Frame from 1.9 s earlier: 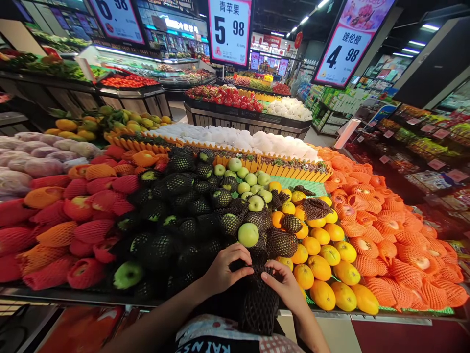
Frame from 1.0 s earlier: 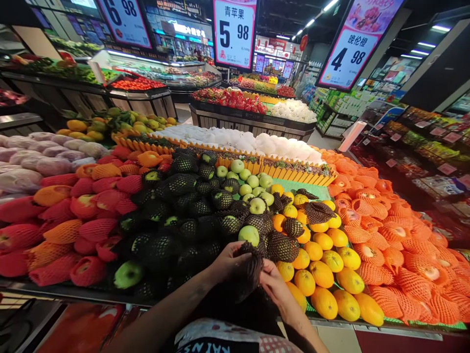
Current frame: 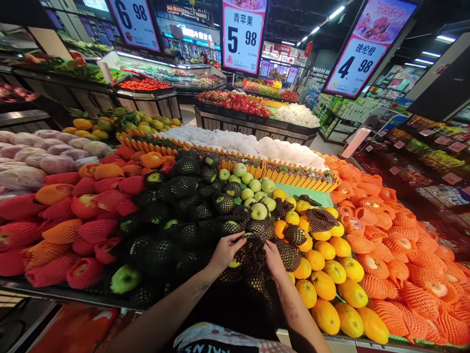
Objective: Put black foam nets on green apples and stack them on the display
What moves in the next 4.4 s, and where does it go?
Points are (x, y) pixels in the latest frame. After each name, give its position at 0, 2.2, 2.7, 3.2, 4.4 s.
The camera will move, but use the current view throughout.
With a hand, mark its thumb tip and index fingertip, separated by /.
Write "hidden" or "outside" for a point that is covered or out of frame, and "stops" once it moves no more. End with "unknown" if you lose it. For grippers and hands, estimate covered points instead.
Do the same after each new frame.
black foam net: (252, 257) (232, 319) (230, 309) (248, 305) (246, 299)
green apple: (250, 245) (232, 311) (231, 302) (247, 301) (245, 296)
left hand: (249, 240)/(247, 232) (222, 309)/(231, 313) unknown
right hand: (258, 241)/(253, 242) (247, 300)/(238, 304) (250, 293)/(244, 283) (259, 283)/(258, 286) (269, 280)/(248, 274)

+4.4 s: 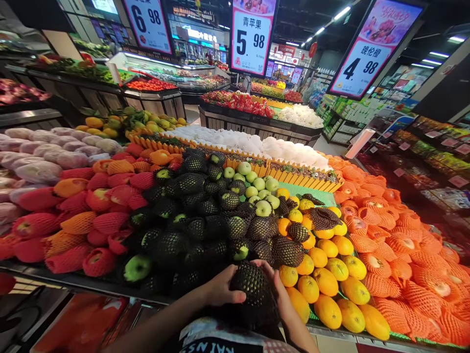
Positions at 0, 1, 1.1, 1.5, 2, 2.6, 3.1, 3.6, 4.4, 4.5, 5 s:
black foam net: (252, 289) (251, 280) (249, 282) (247, 285) (249, 283) (264, 272) (261, 273) (241, 271) (229, 176) (229, 180) (220, 177)
green apple: (252, 284) (251, 280) (249, 282) (247, 286) (249, 283) (267, 274) (262, 276) (241, 271) (229, 176) (229, 180) (220, 177)
left hand: (246, 300)/(247, 281) (245, 247)/(242, 257) (245, 246)/(240, 256) (247, 249)/(240, 258) (247, 247)/(240, 257) (252, 275)/(250, 250) (248, 299)/(255, 246) (241, 293)/(243, 247) (227, 185)/(230, 166) (224, 189)/(230, 172) (223, 190)/(230, 176)
right hand: (274, 271)/(253, 266) (253, 306)/(255, 266) (254, 312)/(254, 266) (266, 310)/(253, 268) (254, 304)/(255, 268) (272, 286)/(272, 258) (260, 292)/(273, 255) (251, 302)/(253, 257) (253, 210)/(260, 199) (251, 204)/(255, 197) (243, 213)/(245, 203)

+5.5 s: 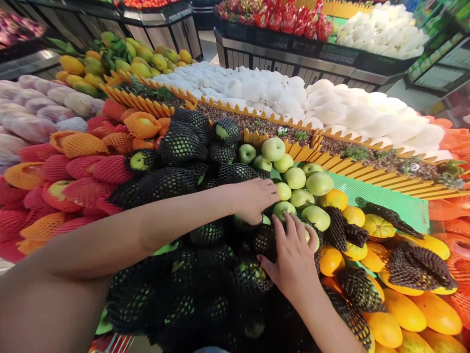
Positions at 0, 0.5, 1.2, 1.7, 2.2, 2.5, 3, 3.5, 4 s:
green apple: (264, 220) (259, 225) (259, 229) (242, 184) (192, 217) (192, 322) outside outside outside
black foam net: hidden hidden hidden hidden hidden (374, 319) (374, 319) (454, 328) outside
green apple in black net: (267, 241) (290, 255) (290, 260) (266, 241) (261, 221) hidden hidden hidden hidden
left hand: (254, 215)/(272, 203) (239, 236)/(256, 215) (252, 241)/(272, 226) (238, 182)/(241, 179) (163, 223)/(197, 202) outside/(188, 276) outside/(281, 312) outside/(293, 308) outside
right hand: (264, 250)/(271, 219) (284, 271)/(302, 243) (287, 278)/(302, 247) (261, 253)/(266, 224) (253, 236)/(270, 207) (382, 341)/(383, 315) (394, 340)/(424, 323) outside/(465, 293) outside

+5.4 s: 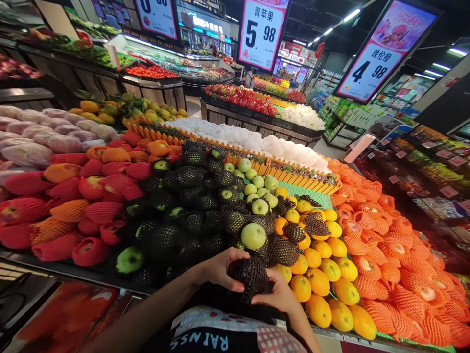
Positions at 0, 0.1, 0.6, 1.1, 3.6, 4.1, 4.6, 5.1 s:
green apple: (253, 236) (253, 236) (253, 236) (251, 239) (254, 264) (246, 257) (237, 260) (242, 268)
black foam net: (250, 276) (248, 276) (254, 245) (255, 247) (254, 264) (245, 258) (236, 262) (242, 271)
left hand: (242, 297)/(248, 278) (241, 286)/(249, 271) (250, 227)/(244, 231) (253, 231)/(243, 233) (243, 252)/(238, 253) (231, 246)/(238, 245) (226, 267)/(231, 250) (226, 263)/(241, 255)
right hand: (251, 305)/(254, 291) (252, 303)/(254, 294) (265, 228)/(266, 230) unknown

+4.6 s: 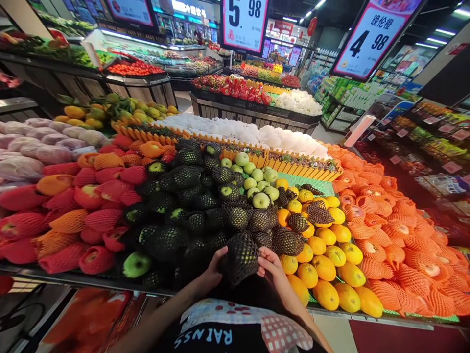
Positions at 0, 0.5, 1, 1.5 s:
green apple: (242, 256) (247, 264) (251, 267) (211, 193)
black foam net: (241, 258) (247, 267) (250, 269) (211, 193)
left hand: (232, 263)/(235, 246) (231, 259)/(246, 250) (233, 263)/(250, 254) (210, 189)/(204, 177)
right hand: (260, 259)/(259, 260) (264, 247)/(263, 258) (264, 254)/(259, 251) (264, 245)/(259, 244)

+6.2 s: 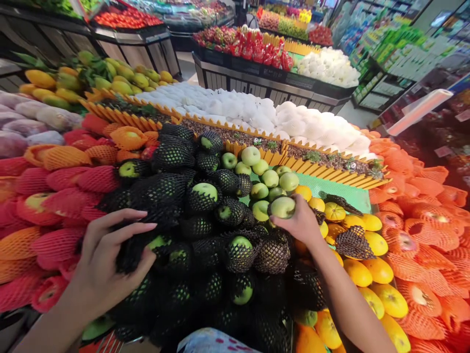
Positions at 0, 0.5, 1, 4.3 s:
black foam net: (136, 250) (174, 241) (165, 241) outside
green apple: (282, 208) (257, 173) (230, 157) outside
left hand: (149, 241)/(151, 228) (173, 242)/(175, 234) (169, 241)/(160, 236) outside/(234, 352)
right hand: (273, 217)/(288, 201) (245, 180)/(264, 165) (224, 157)/(235, 152) outside/(248, 352)

